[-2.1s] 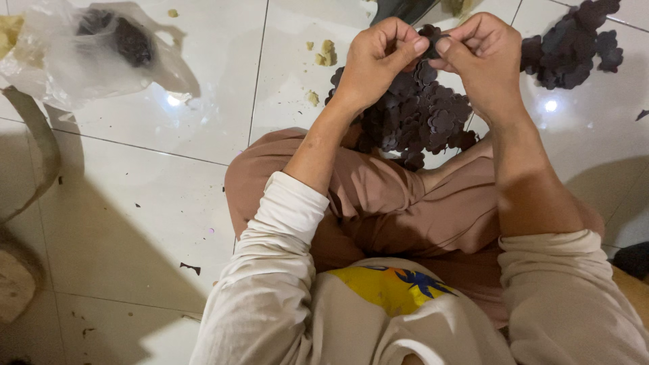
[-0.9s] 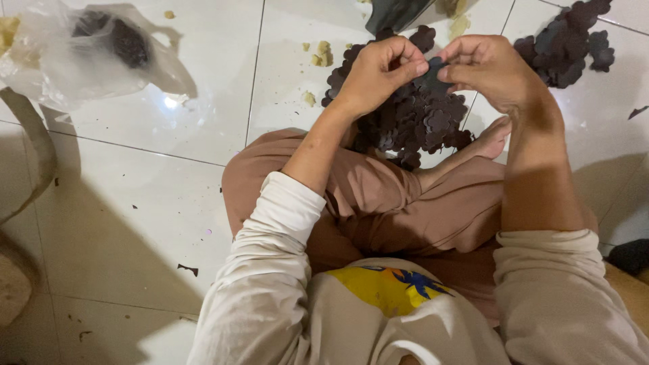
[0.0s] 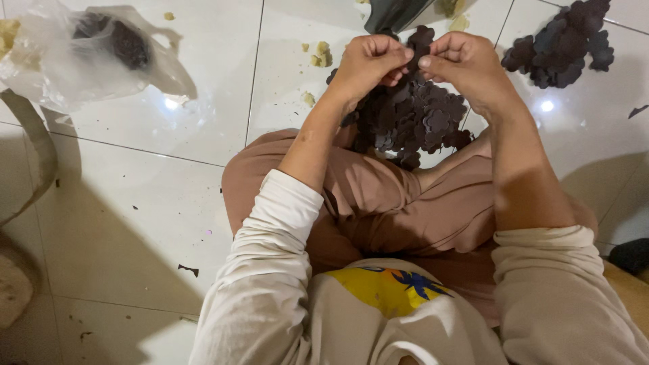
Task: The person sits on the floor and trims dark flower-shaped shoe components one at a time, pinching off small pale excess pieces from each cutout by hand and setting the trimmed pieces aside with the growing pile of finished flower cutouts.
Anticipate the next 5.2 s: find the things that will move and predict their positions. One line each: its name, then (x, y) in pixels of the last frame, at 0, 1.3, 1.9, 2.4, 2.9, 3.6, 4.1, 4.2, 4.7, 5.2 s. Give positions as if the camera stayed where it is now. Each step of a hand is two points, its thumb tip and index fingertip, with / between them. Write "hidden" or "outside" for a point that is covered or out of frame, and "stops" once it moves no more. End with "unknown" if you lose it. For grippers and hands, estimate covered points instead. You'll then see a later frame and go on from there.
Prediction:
dark flower-shaped cutout: (416, 63) (421, 64) (423, 65) (421, 66) (428, 42) (472, 19) (557, 30) (556, 29) hidden hidden
dark flower-shaped cutout: (414, 63) (420, 64) (421, 65) (419, 66) (425, 41) (394, 15) hidden hidden hidden hidden
left hand: (410, 54)/(408, 60) (416, 62)/(413, 58) (418, 63)/(410, 57) (415, 66)/(409, 57) (419, 57)/(414, 49) (392, 28)/(390, 22) (398, 90)/(405, 68) (393, 87)/(396, 72) (409, 66)/(407, 62) (409, 65)/(410, 62)
right hand: (423, 63)/(427, 56) (428, 61)/(434, 60) (431, 62)/(434, 63) (428, 63)/(429, 60) (434, 55)/(437, 53) (465, 18)/(461, 21) (551, 38)/(547, 25) (531, 47)/(532, 33) (421, 63)/(422, 58) (425, 62)/(426, 58)

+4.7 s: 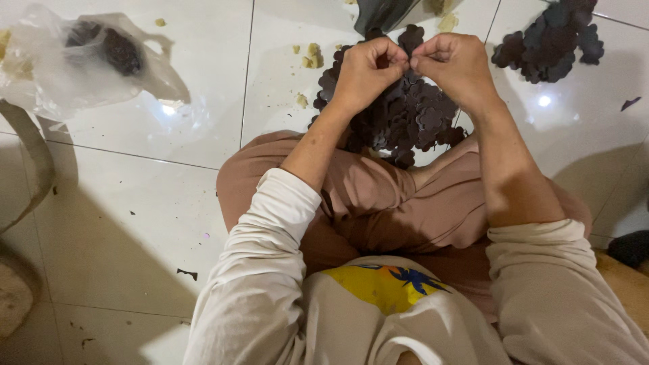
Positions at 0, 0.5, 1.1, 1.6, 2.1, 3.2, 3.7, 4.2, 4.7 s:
dark flower-shaped cutout: (409, 63) (409, 63) (408, 60) (413, 59) (410, 60) (416, 50) (416, 43) (417, 43) (421, 48)
left hand: (403, 65)/(401, 61) (403, 64)/(404, 60) (404, 60)/(397, 58) (407, 59)/(403, 57) (405, 56)/(399, 53) (405, 49)/(408, 52) (405, 40)/(408, 36) (404, 44)/(406, 38) (410, 48)/(412, 42)
right hand: (415, 61)/(416, 56) (419, 60)/(420, 56) (414, 61)/(421, 56) (421, 59)/(424, 58) (417, 61)/(424, 54) (424, 48)/(423, 45) (425, 45)/(424, 44) (425, 49)/(426, 37) (431, 46)/(425, 36)

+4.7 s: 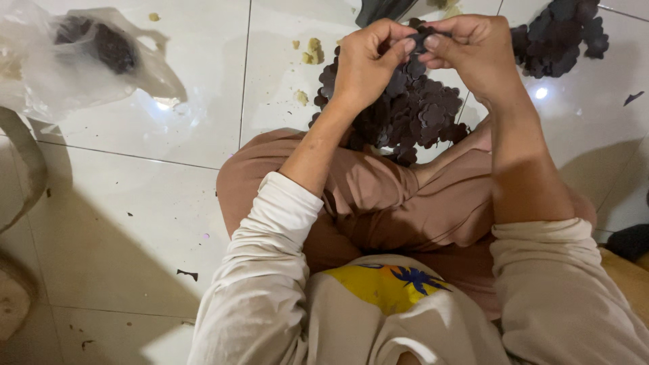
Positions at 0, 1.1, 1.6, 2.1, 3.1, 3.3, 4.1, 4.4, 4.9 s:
dark flower-shaped cutout: (421, 42) (412, 53) (413, 53) (411, 59) (415, 52) (421, 64) (372, 206) (349, 209) (345, 208)
left hand: (410, 42)/(411, 36) (407, 57)/(401, 51) (407, 49)/(407, 48) (406, 58)/(404, 56) (408, 52)/(401, 48) (413, 74)/(403, 68) (365, 205)/(362, 201) (344, 211)/(337, 208) (341, 209)/(337, 208)
right hand: (431, 39)/(425, 29) (411, 67)/(415, 49) (416, 48)/(428, 38) (417, 57)/(419, 56) (421, 50)/(424, 47) (427, 68)/(428, 60) (381, 209)/(382, 199) (359, 203)/(359, 198) (350, 201)/(355, 197)

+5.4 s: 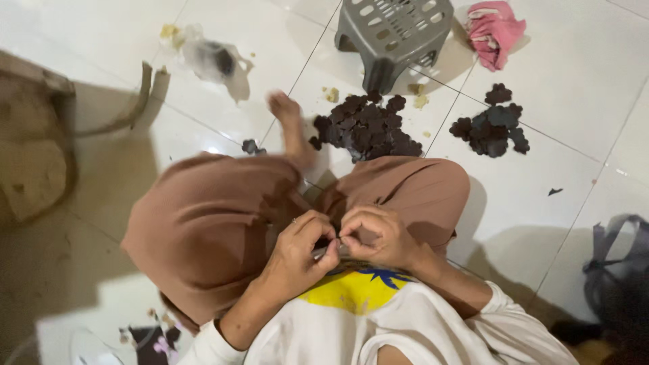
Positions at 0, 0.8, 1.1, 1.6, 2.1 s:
dark flower-shaped cutout: (339, 240) (373, 201) (378, 190) (515, 134) hidden
left hand: (335, 243)/(330, 235) (365, 215)/(362, 211) (373, 195)/(368, 190) (367, 141)/(365, 133) (379, 141)/(382, 113)
right hand: (348, 237)/(351, 232) (384, 204)/(384, 198) (387, 194)/(386, 188) (504, 142)/(505, 132) (384, 136)/(396, 110)

